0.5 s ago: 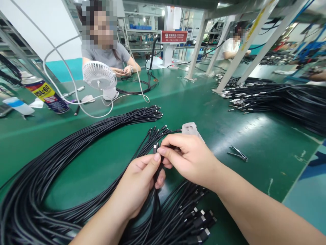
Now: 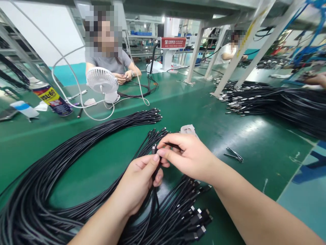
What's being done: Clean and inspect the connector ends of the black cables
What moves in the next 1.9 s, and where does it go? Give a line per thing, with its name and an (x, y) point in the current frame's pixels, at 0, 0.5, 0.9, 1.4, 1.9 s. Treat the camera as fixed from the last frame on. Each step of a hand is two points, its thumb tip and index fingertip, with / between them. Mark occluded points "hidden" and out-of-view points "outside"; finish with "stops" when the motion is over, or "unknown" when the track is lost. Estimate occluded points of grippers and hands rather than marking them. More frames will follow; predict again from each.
right hand: (161, 148)/(161, 152) (165, 144)/(164, 152) (164, 152)/(163, 159) (173, 142)/(175, 151) (155, 151)/(158, 156)

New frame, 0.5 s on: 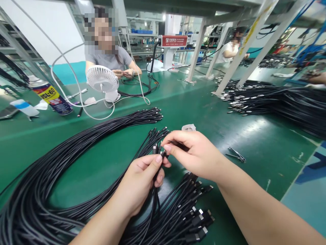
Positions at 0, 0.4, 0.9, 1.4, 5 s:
right hand: (166, 144)/(165, 152) (165, 152)/(165, 159) (174, 142)/(176, 151) (157, 151)/(159, 156) unknown

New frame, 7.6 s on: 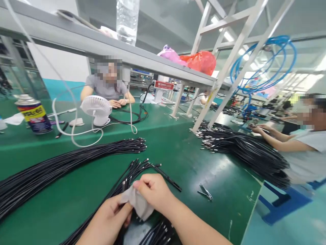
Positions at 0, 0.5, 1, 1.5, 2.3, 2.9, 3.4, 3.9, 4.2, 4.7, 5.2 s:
small bunch of black cables: (124, 225) (126, 224) (128, 223) (127, 226) (125, 226) (126, 225) (126, 227) (127, 220) (125, 218) (126, 220) (126, 221)
light grey cleaning cloth: (139, 202) (137, 199) (139, 192) (141, 199) (138, 200) (138, 201) (141, 206) (143, 198) (142, 198) (146, 198) (146, 203)
right hand: (134, 184)/(142, 193) (132, 185)/(136, 188) (140, 183)/(138, 190) (140, 186)/(138, 187) (141, 188)/(147, 195) (141, 191)/(148, 196) (137, 194)/(144, 201) (136, 195)/(142, 192) (139, 192)/(142, 190) (142, 186)/(147, 186) (142, 186)/(148, 188)

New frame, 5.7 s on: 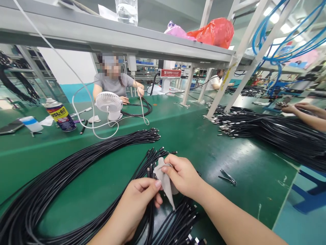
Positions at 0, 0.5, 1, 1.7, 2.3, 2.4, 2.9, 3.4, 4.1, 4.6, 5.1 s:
small bunch of black cables: (151, 201) (150, 194) (151, 195) (147, 195) (151, 201) (151, 201) (151, 204) (153, 206) (153, 198) (154, 198) (150, 195)
light grey cleaning cloth: (165, 181) (171, 163) (160, 179) (164, 177) (163, 181) (161, 180) (161, 183) (165, 187) (168, 173) (159, 180) (167, 181)
left hand: (165, 180)/(162, 198) (159, 174)/(163, 187) (156, 172)/(159, 192) (154, 169)/(155, 182) (162, 175)/(160, 189) (163, 176)/(161, 188) (165, 178)/(162, 194) (168, 187)/(165, 193) (162, 183)/(166, 194) (159, 186)/(167, 180) (162, 175)/(159, 184)
right hand: (162, 167)/(167, 173) (173, 151)/(170, 157) (160, 169)/(158, 172) (160, 163)/(166, 171) (158, 175)/(164, 179) (158, 178)/(164, 180) (156, 178)/(163, 176) (160, 181)/(166, 178) (164, 159)/(167, 167) (160, 178)/(155, 179) (162, 168)/(162, 175)

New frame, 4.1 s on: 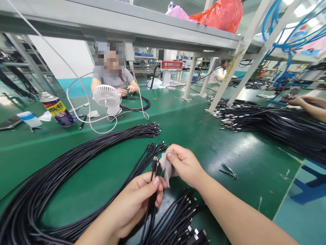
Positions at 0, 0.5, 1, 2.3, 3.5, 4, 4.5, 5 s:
light grey cleaning cloth: (168, 167) (158, 174) (167, 176) (165, 178) (165, 172) (173, 160) (168, 171) (166, 180)
left hand: (162, 178)/(165, 188) (158, 180)/(167, 174) (161, 169)/(159, 178) (160, 170)/(154, 182) (163, 173)/(162, 190) (158, 172)/(161, 189) (156, 174)/(156, 190) (156, 173)/(154, 187)
right hand: (164, 153)/(167, 161) (159, 172)/(154, 173) (162, 163)/(162, 170) (159, 164)/(164, 167) (162, 161)/(164, 167) (171, 143)/(170, 150) (165, 156)/(158, 161) (164, 168)/(165, 168)

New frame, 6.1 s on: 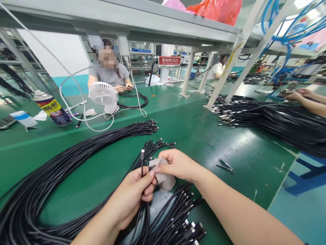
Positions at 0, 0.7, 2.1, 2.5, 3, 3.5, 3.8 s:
light grey cleaning cloth: (162, 174) (158, 172) (160, 168) (161, 173) (159, 172) (156, 168) (162, 172)
left hand: (159, 170)/(155, 179) (158, 169)/(150, 176) (159, 169)/(156, 180) (162, 172)/(157, 184) (164, 178)/(158, 187) (164, 176)/(156, 187) (162, 175)/(155, 186)
right hand: (152, 168)/(159, 167) (153, 164)/(158, 163) (158, 158)/(157, 165) (151, 169)/(156, 168) (151, 175)/(154, 169) (149, 174)/(156, 169) (152, 165)/(154, 174)

